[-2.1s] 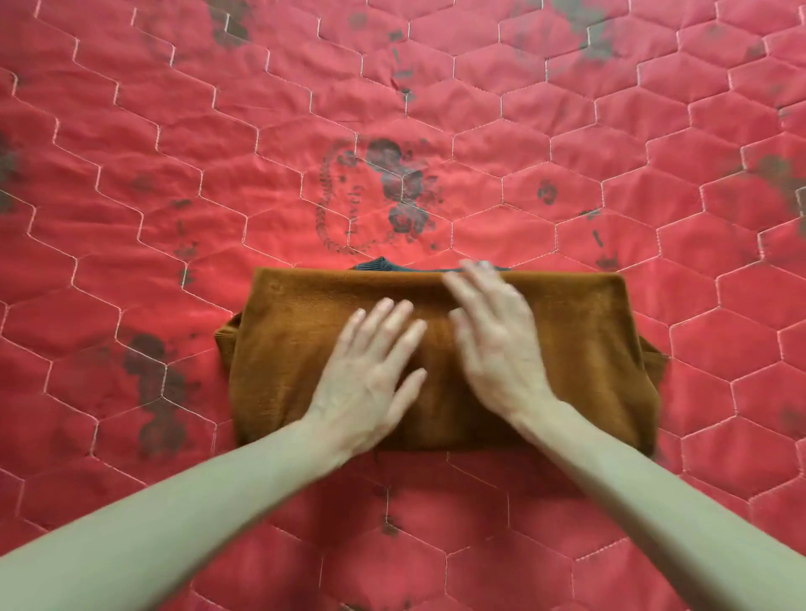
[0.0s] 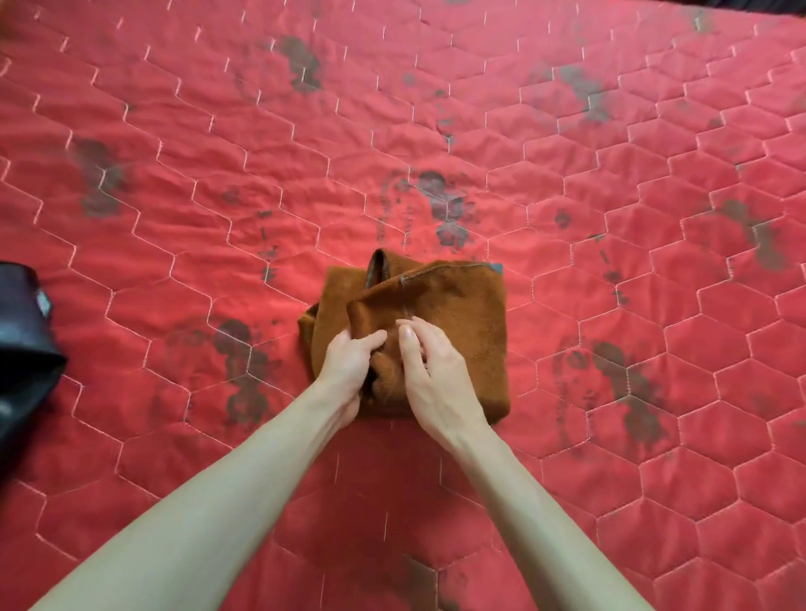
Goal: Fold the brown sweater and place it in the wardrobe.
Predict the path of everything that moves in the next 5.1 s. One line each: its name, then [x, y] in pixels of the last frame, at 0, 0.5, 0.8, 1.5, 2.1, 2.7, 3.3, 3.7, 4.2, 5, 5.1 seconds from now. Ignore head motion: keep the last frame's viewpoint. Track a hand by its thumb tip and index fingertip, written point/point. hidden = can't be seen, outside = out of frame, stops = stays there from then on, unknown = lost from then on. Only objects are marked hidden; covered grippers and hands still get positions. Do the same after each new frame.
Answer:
brown sweater with gray trim: [416, 334] [394, 337] [394, 337] [395, 341] [402, 355] hidden hidden hidden hidden hidden hidden
left hand: [392, 335]/[398, 332] [328, 333]/[303, 321] [403, 332]/[407, 300] [355, 323]/[294, 318] [359, 333]/[363, 351] unknown
right hand: [411, 335]/[407, 320] [410, 369]/[432, 326] [422, 308]/[430, 292] [444, 306]/[479, 297] [459, 322]/[455, 326] unknown

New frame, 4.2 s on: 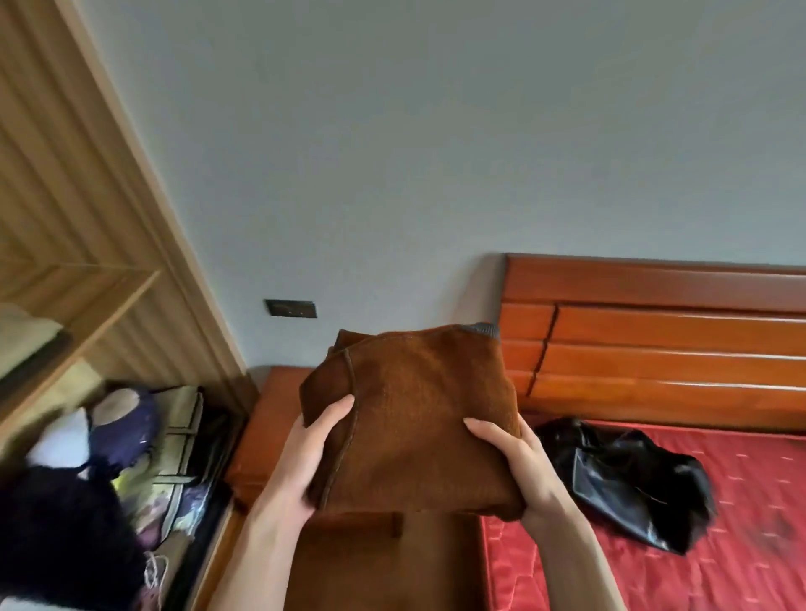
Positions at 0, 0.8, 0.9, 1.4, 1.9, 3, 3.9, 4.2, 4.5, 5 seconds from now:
brown sweater with gray trim: [413, 422] [190, 379] [166, 378] [40, 363] outside outside stops
left hand: [351, 394]/[344, 388] [89, 351]/[70, 363] [67, 349]/[46, 364] outside outside outside outside outside outside unknown
right hand: [466, 424]/[470, 405] [202, 323]/[212, 323] [177, 320]/[187, 320] [28, 295]/[45, 298] outside outside outside outside outside unknown

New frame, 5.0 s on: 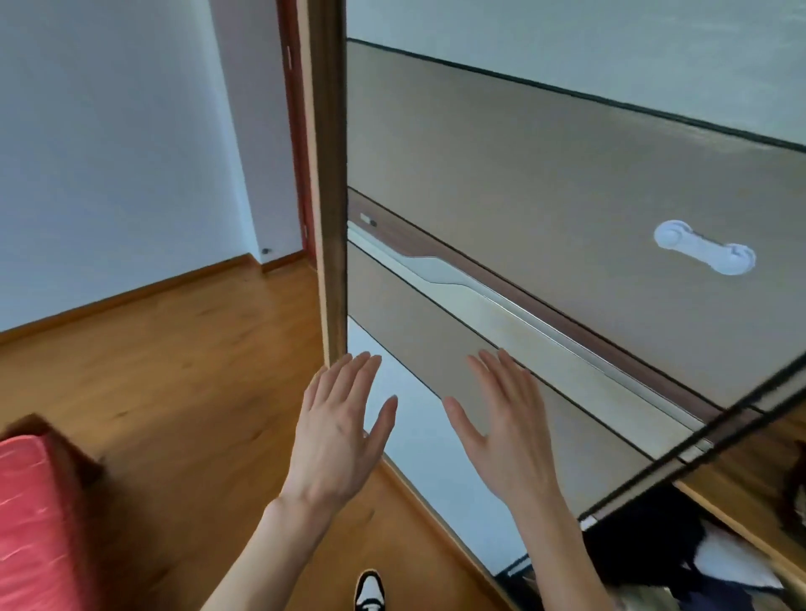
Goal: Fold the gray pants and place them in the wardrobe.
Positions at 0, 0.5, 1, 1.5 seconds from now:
left hand: [392, 396]/[377, 360] [178, 288]/[156, 270] [40, 261]/[7, 251] outside
right hand: [452, 393]/[468, 358] [255, 271]/[265, 245] [133, 223]/[135, 204] outside

